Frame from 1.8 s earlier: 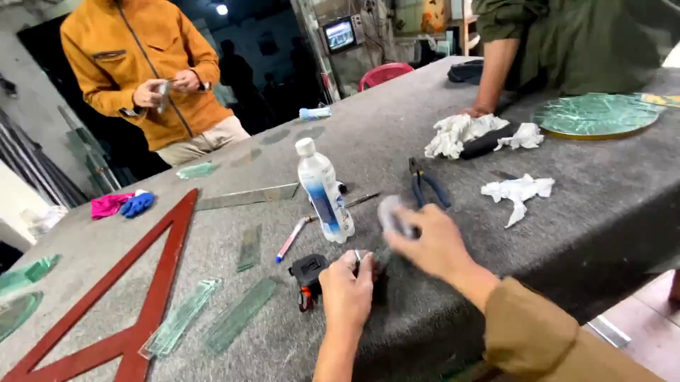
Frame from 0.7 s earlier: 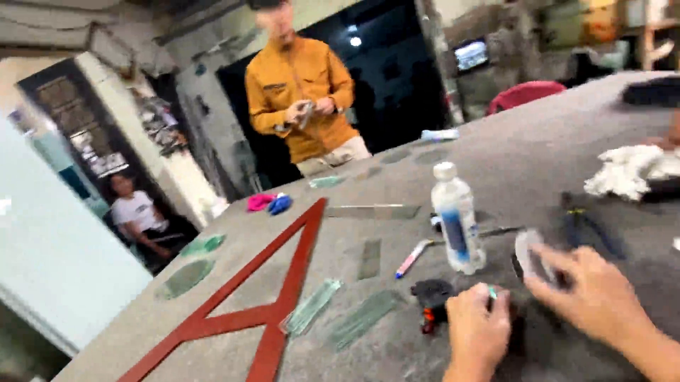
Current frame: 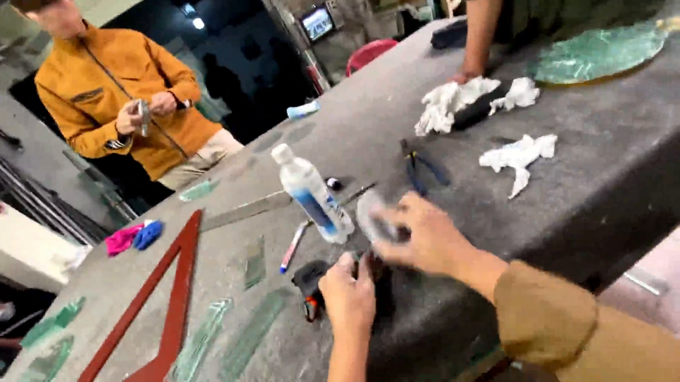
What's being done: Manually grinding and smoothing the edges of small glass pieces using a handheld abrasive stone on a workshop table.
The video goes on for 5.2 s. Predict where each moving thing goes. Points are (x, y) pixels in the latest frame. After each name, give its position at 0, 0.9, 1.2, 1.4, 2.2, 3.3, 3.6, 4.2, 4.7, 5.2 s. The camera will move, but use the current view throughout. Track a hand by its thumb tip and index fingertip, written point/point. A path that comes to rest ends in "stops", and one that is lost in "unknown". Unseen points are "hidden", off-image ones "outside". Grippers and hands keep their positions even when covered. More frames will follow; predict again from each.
grey half-round abrasive stone: (377, 219) (374, 221) (399, 197) (390, 205) (374, 243) (404, 248) (405, 250) (411, 253) (428, 209) (436, 206)
clear rectangular glass strip: (356, 258) (358, 256) (365, 241) (367, 242) (355, 256) (379, 268) (378, 266) (381, 261) (394, 245) (396, 243)
left hand: (364, 258)/(359, 274) (365, 252)/(349, 281) (364, 253)/(372, 257) (365, 254)/(372, 258) (365, 259)/(366, 273) (380, 286)/(389, 256) (378, 265)/(390, 253) (379, 275)/(391, 247) (378, 260)/(379, 243) (385, 259)/(386, 243)
right hand: (378, 252)/(369, 215) (375, 252)/(367, 214) (388, 213)/(395, 192) (382, 223)/(385, 195) (380, 272)/(360, 228) (417, 274)/(390, 238) (419, 275)/(391, 241) (424, 276)/(395, 239) (431, 229)/(422, 202) (436, 224)/(429, 197)

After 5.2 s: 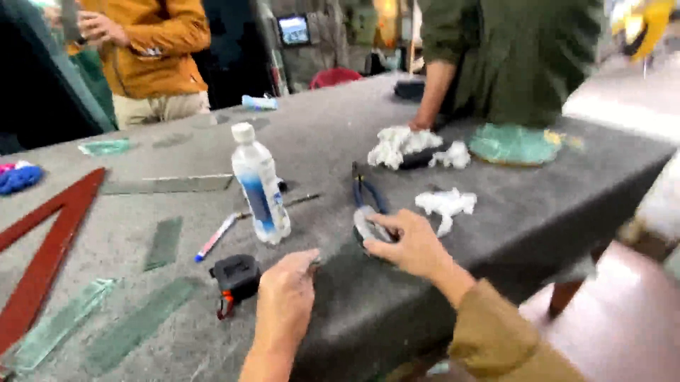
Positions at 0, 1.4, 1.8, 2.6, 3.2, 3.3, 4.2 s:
grey half-round abrasive stone: (371, 227) (348, 207) (357, 199) (353, 210) (340, 223) (344, 221) hidden
clear rectangular glass strip: (327, 253) (318, 216) (324, 222) (330, 233) (323, 246) (326, 246) (321, 215)
left hand: (313, 266)/(318, 251) (322, 225)/(324, 217) (332, 232)/(331, 227) (336, 237)/(332, 233) (330, 247)/(326, 242) (331, 245)/(325, 243) (326, 230)/(313, 214)
right hand: (367, 243)/(366, 218) (346, 230)/(352, 192) (343, 220)/(359, 183) (340, 224)/(359, 186) (339, 233)/(350, 192) (341, 227)/(355, 188) unknown

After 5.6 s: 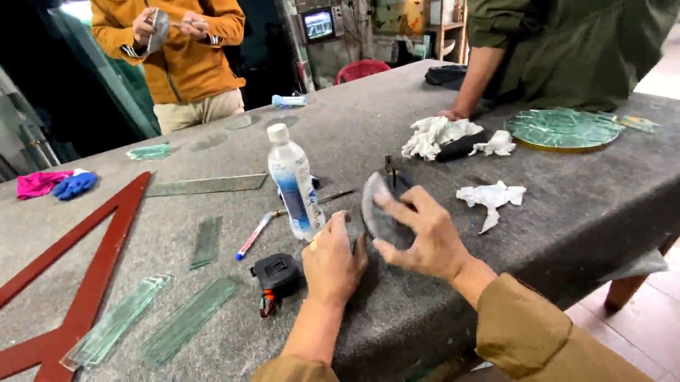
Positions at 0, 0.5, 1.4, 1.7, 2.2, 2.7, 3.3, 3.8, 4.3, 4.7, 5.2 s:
grey half-round abrasive stone: (382, 212) (393, 196) (403, 192) (396, 195) (410, 186) (399, 197) (376, 248) (378, 231) (381, 219) (381, 222) (378, 228)
clear rectangular glass strip: (353, 225) (344, 247) (358, 238) (346, 217) (343, 217) (348, 248) (346, 247) (360, 251) (362, 260) (344, 240) (360, 265)
left hand: (366, 235)/(348, 216) (355, 243)/(337, 223) (372, 246)/(355, 225) (365, 234)/(338, 225) (366, 234)/(347, 224) (350, 222)/(356, 241) (333, 221)/(346, 230) (343, 226)/(352, 237) (352, 229)/(365, 240) (342, 227)/(355, 230) (365, 226)/(378, 235)
right hand: (376, 241)/(380, 191) (380, 224)/(392, 181) (391, 215)/(401, 175) (388, 222)/(398, 177) (397, 207)/(418, 167) (389, 225)/(403, 176) (381, 283)/(362, 227) (385, 266)/(374, 208) (380, 246)/(379, 205) (389, 258)/(381, 199) (380, 268)/(370, 204)

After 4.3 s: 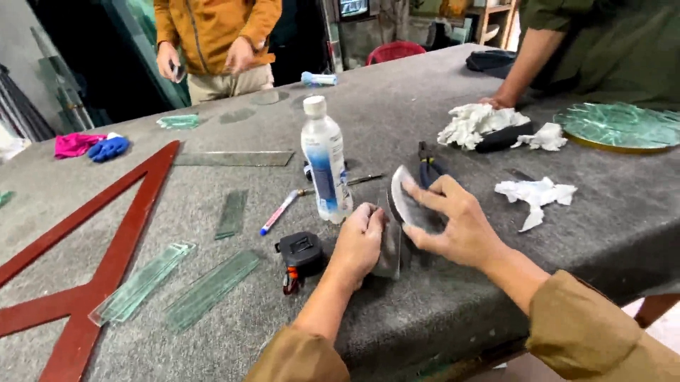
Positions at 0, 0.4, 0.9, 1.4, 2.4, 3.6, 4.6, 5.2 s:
grey half-round abrasive stone: (411, 204) (413, 205) (410, 211) (415, 195) (438, 180) (434, 180) (434, 187) (432, 186)
clear rectangular glass strip: (388, 242) (371, 221) (385, 247) (383, 238) (371, 206) (375, 209) (375, 214) (367, 212)
left hand: (380, 211)/(392, 223) (369, 209)/(383, 212) (394, 209)/(405, 219) (392, 204)/(404, 216) (379, 209)/(373, 201) (364, 193)/(378, 205) (372, 203)/(368, 192) (360, 201)/(364, 192)
right hand: (408, 230)/(410, 189) (417, 242)/(414, 182) (408, 250)/(404, 187) (411, 223)/(416, 171) (435, 191)/(444, 156) (423, 203)/(437, 160) (435, 208)/(439, 156) (419, 219)/(428, 165)

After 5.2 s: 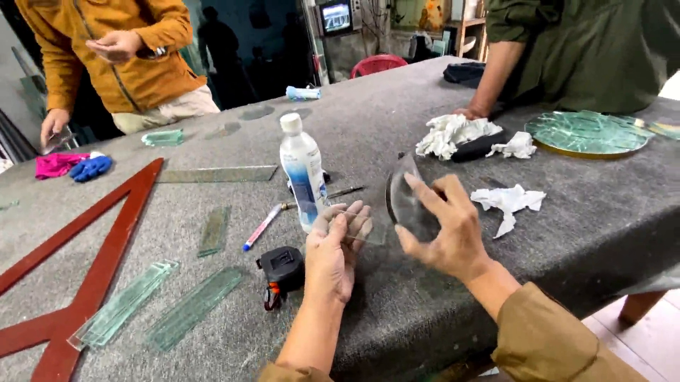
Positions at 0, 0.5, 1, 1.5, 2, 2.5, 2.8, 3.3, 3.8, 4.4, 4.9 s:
grey half-round abrasive stone: (409, 199) (400, 211) (390, 232) (418, 195) (399, 232) (398, 229) (427, 196) (414, 200) (414, 200) (411, 206) (415, 201)
clear rectangular glass strip: (348, 226) (331, 228) (339, 226) (364, 235) (360, 240) (374, 253) (392, 238) (369, 224) (256, 217) (144, 294) (156, 284)
left hand: (341, 215)/(346, 207) (330, 218)/(334, 210) (334, 218)/(338, 210) (363, 219)/(366, 222) (354, 219)/(358, 225) (371, 232)/(375, 242) (385, 232)/(387, 244) (385, 231)/(371, 223) (287, 241)/(271, 212) (149, 301)/(132, 290) (143, 306)/(139, 294)
right hand: (398, 231)/(405, 179) (390, 244)/(393, 193) (386, 259)/(381, 207) (414, 214)/(424, 167) (404, 263)/(388, 205) (396, 250)/(391, 203) (412, 210)/(432, 175) (405, 216)/(417, 177) (405, 215)/(415, 181) (403, 223)/(413, 185) (408, 219)/(414, 183)

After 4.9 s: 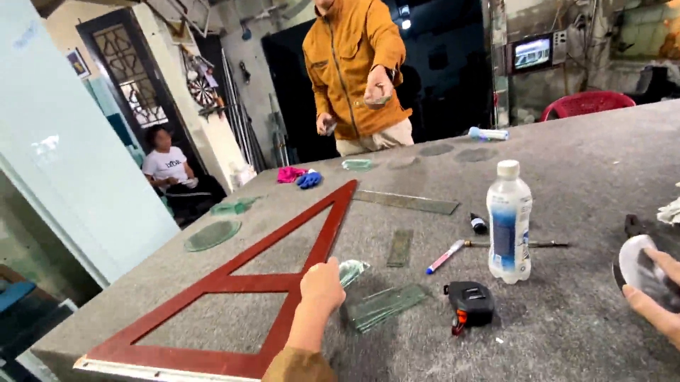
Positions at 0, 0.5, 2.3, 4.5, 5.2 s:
grey half-round abrasive stone: (644, 272) (640, 281) (649, 301) (649, 301) (609, 285)
greenish rectangular glass strip: (388, 306) (388, 306) (388, 306) (388, 306) (417, 299)
left hand: (334, 288)/(334, 278) (327, 174)/(351, 190) (381, 311)/(377, 298) (378, 318)/(375, 294) (409, 304)/(406, 305)
right hand: (625, 292)/(643, 249) (623, 303)/(641, 257) outside unknown

